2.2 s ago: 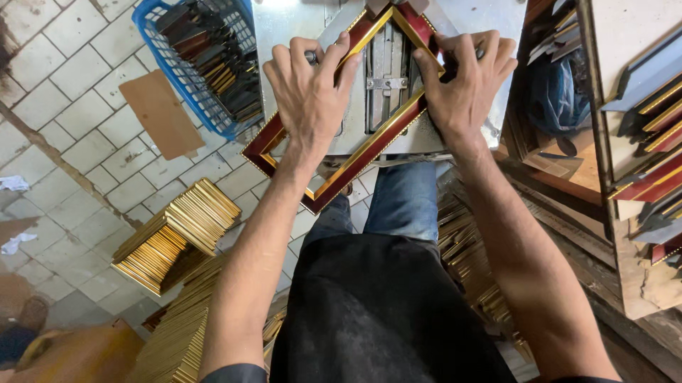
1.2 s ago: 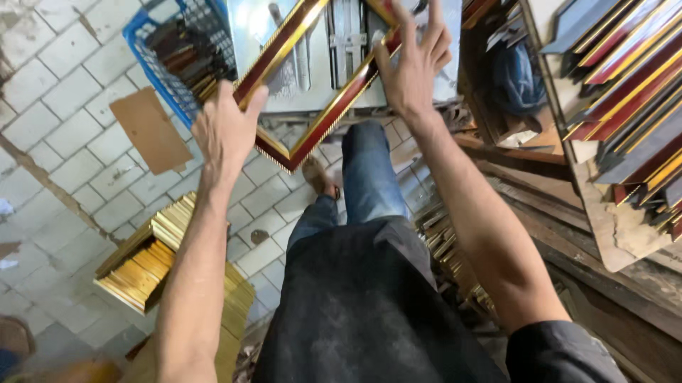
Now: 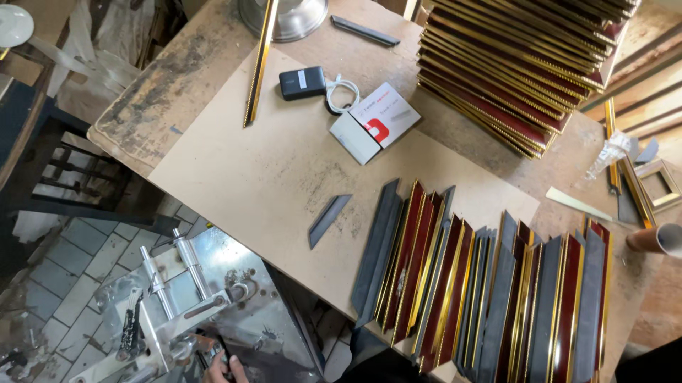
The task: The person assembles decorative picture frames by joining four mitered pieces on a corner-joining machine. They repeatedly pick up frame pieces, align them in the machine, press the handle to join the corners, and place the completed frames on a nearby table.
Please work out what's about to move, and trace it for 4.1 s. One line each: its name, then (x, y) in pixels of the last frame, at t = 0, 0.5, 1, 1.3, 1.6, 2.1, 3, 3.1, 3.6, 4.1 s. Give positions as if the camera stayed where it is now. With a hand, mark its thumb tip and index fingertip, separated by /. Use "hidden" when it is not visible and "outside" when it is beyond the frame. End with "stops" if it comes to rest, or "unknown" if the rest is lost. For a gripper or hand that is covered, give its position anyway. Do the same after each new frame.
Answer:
short red and gold mitered piece: (328, 219) (328, 219) (326, 226) (334, 335) (304, 353) outside outside outside outside outside
left hand: (231, 345)/(221, 342) (228, 359)/(222, 356) (234, 359)/(216, 361) (327, 340)/(320, 316) (310, 357)/(298, 341) outside outside outside outside outside
right hand: (514, 59)/(533, 9) (384, 179)/(376, 141) (345, 228)/(354, 218) (335, 336)/(336, 318) (413, 295)/(411, 285) (465, 293)/(451, 282) outside outside outside/(498, 382) (484, 312)/(468, 299)

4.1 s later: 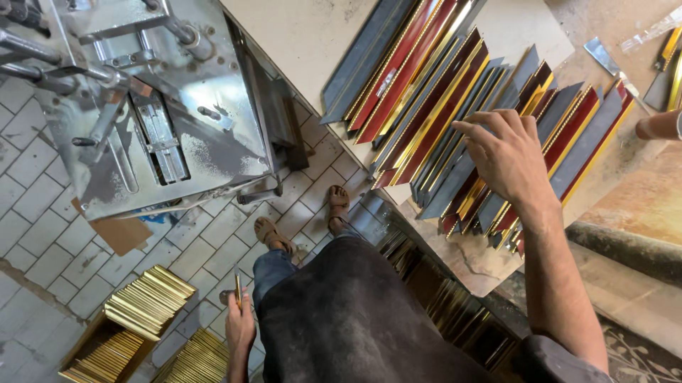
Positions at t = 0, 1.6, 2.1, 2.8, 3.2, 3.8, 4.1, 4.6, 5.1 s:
short red and gold mitered piece: (238, 290) (225, 303) (148, 199) (176, 123) (180, 122) (174, 114) (176, 137) outside outside
long red and gold mitered piece: hidden hidden (298, 171) (268, 132) (271, 131) (264, 124) (247, 133) (488, 46) (447, 34)
bunch of long mitered frame pieces: (480, 122) (480, 122) (480, 122) (480, 122) (480, 122) (480, 122) (480, 122) (480, 122) (464, 131)
left hand: (246, 288)/(243, 284) (228, 304)/(216, 304) (146, 218)/(129, 211) (164, 144)/(147, 125) (168, 141)/(150, 125) (152, 130)/(137, 117) (170, 167)/(158, 157) (290, 168)/(282, 153) (374, 89)/(356, 48)
right hand: (470, 145)/(459, 127) (412, 85)/(409, 53) (270, 183)/(254, 164) (213, 126)/(204, 104) (216, 123)/(211, 105) (194, 114)/(198, 102) (264, 173)/(257, 141) (475, 96)/(493, 66) (549, 163)/(587, 178)

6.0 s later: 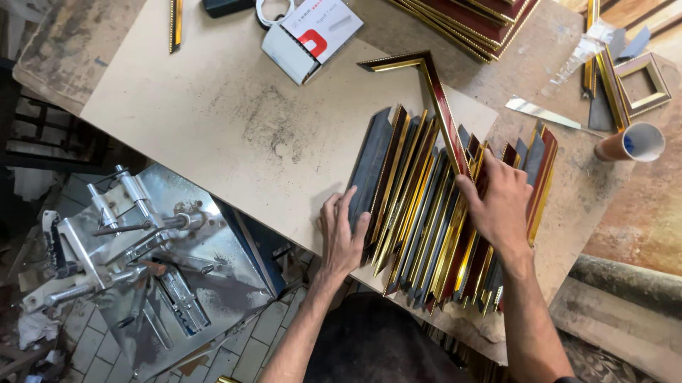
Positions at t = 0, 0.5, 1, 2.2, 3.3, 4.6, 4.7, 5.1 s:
short red and gold mitered piece: (394, 62) (411, 28) (311, 10) hidden hidden hidden hidden hidden
long red and gold mitered piece: (448, 126) (457, 92) (378, 67) hidden hidden hidden hidden hidden
bunch of long mitered frame pieces: (448, 207) (430, 206) (430, 206) hidden hidden hidden hidden hidden
bunch of short mitered frame pieces: (167, 298) (167, 298) (167, 298) (167, 298) (167, 298) (186, 293) (193, 295) (196, 296)
left hand: (364, 217)/(352, 191) (271, 317)/(260, 307) outside outside outside (193, 297)/(169, 281) (199, 298)/(178, 282) (210, 307)/(193, 286)
right hand: (460, 180)/(489, 150) (465, 140)/(478, 123) (385, 130)/(396, 106) (180, 382)/(180, 367) (148, 371)/(153, 359) (198, 307)/(218, 303) (208, 308)/(229, 304) (204, 318)/(221, 311)

